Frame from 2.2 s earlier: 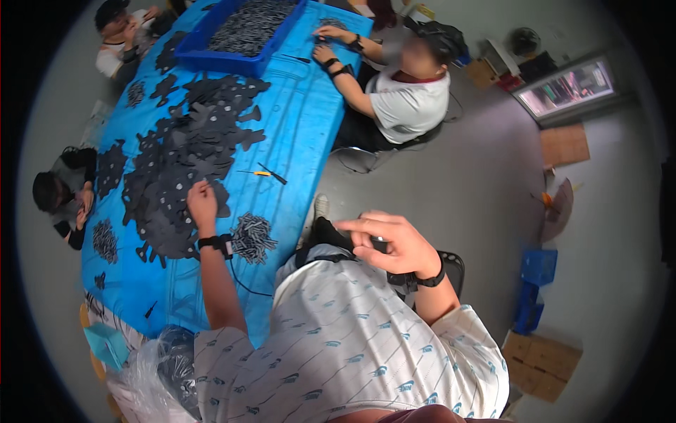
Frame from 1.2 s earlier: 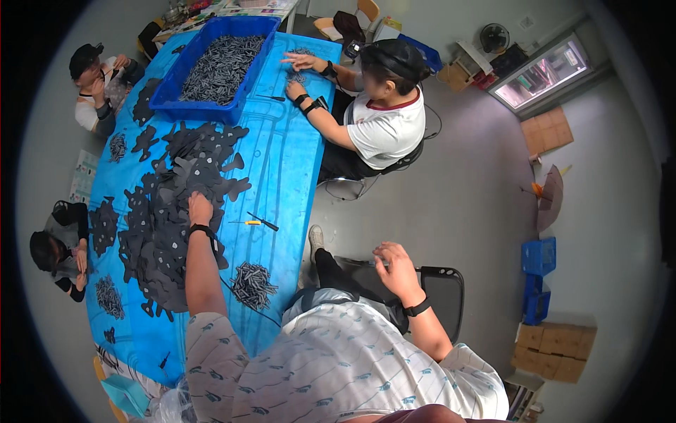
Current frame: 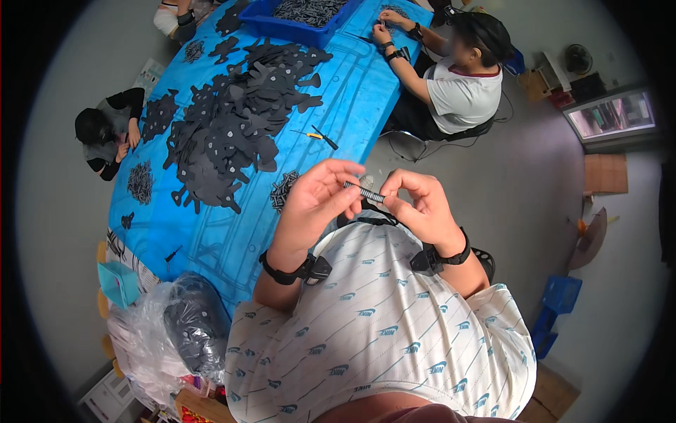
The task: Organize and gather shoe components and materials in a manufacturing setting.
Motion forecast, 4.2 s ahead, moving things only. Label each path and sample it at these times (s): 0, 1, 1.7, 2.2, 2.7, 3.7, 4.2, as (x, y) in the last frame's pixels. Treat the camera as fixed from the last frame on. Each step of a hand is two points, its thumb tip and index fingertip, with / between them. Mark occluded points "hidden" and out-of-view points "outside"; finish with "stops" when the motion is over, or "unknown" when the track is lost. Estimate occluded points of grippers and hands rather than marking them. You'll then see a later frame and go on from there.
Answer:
black and white striped webbing strip: (367, 192) (387, 198) (382, 186) (388, 195) (390, 199) (380, 191) (393, 192)
left hand: (351, 186)/(358, 171) (378, 197)/(380, 196) (364, 185)/(364, 186) (371, 194)/(376, 189) (381, 206)/(382, 199) (373, 197)/(374, 191) (382, 192)/(384, 186)
right hand: (391, 201)/(387, 198) (397, 201)/(395, 200) (404, 191)/(403, 193) (410, 195)/(409, 199) (410, 199)/(408, 202) (420, 192)/(416, 196) (413, 193)/(410, 197)

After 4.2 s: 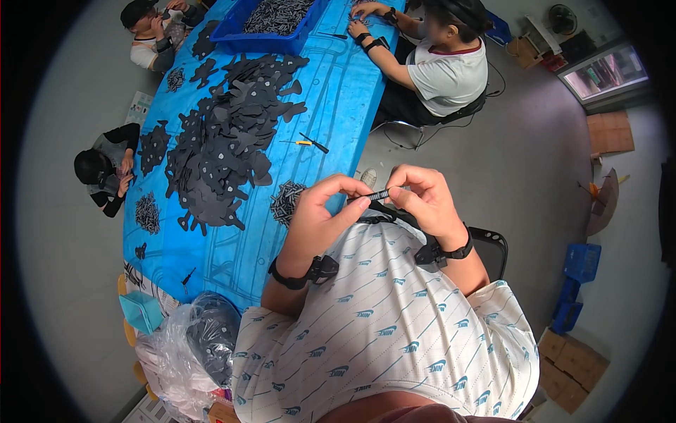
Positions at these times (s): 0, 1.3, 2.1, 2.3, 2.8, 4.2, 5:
black and white striped webbing strip: (375, 196) (373, 198) (373, 203) (373, 205) (365, 201) (315, 333) hidden
left hand: (363, 198)/(365, 191) (363, 199)/(365, 203) (366, 202)/(365, 208) (366, 204)/(366, 208) (354, 203)/(354, 207) (319, 336)/(319, 334) (287, 339)/(289, 342)
right hand: (396, 193)/(393, 198) (385, 198)/(384, 197) (385, 205)/(382, 204) (384, 207)/(381, 206) (378, 201)/(378, 201) (338, 191)/(337, 190) (347, 240)/(351, 236)

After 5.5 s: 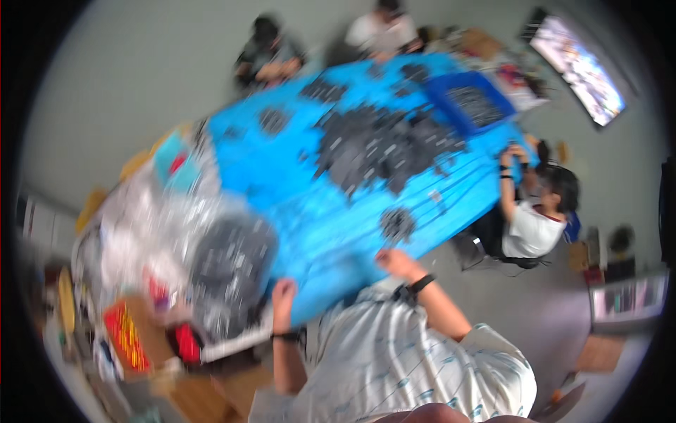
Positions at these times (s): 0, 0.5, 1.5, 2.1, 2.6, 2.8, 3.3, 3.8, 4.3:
left hand: (293, 287)/(293, 285) (409, 274)/(407, 264) (408, 292)/(408, 279) (413, 293)/(420, 281) (408, 292)/(406, 285) (409, 294)/(409, 284) (411, 290)/(406, 278) (412, 299)/(405, 291) (405, 288)/(397, 286)
right hand: (378, 263)/(377, 260) (380, 228)/(374, 228) (385, 219)/(379, 217) unknown

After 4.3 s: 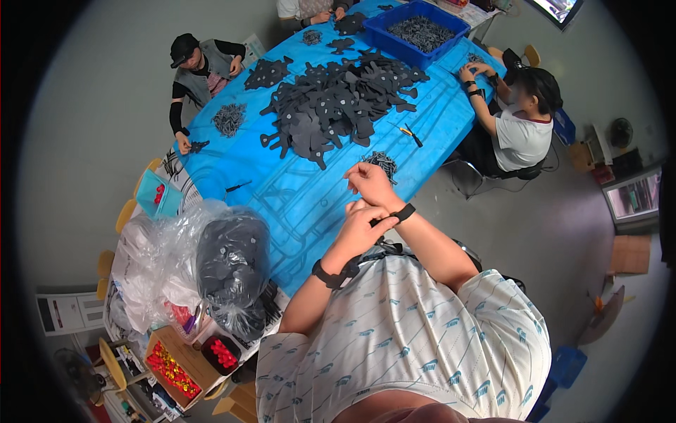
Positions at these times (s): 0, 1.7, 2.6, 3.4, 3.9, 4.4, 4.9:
left hand: (394, 223)/(387, 223) (351, 184)/(348, 184) (368, 211)/(362, 209) (318, 176)/(318, 178) (328, 140)/(322, 136) (342, 153)/(336, 149) (365, 168)/(361, 163)
right hand: (351, 174)/(348, 177) (345, 178)/(342, 162) (345, 192)/(340, 183) (355, 226)/(350, 234) (369, 239)/(358, 206) (356, 244)/(356, 222) (372, 240)/(368, 230)

